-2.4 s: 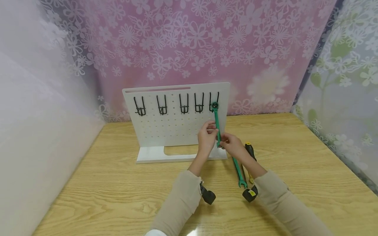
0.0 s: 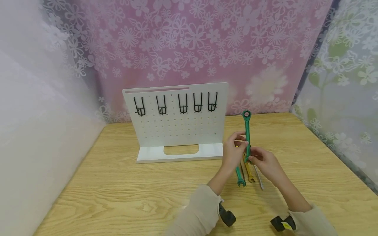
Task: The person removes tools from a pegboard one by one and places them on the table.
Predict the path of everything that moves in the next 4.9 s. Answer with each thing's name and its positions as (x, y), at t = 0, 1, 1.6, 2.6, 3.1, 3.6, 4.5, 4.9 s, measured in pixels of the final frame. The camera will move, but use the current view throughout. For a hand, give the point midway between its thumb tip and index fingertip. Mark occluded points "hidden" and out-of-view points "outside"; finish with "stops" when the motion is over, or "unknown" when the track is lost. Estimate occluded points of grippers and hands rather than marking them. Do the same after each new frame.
green ratcheting wrench: (247, 136) (258, 144) (260, 148) (260, 154) (261, 156) (260, 157) stops
left hand: (251, 137) (261, 146) (263, 152) (265, 158) (266, 161) (266, 162) stops
right hand: (251, 153) (265, 159) (267, 162) (270, 167) (270, 168) stops

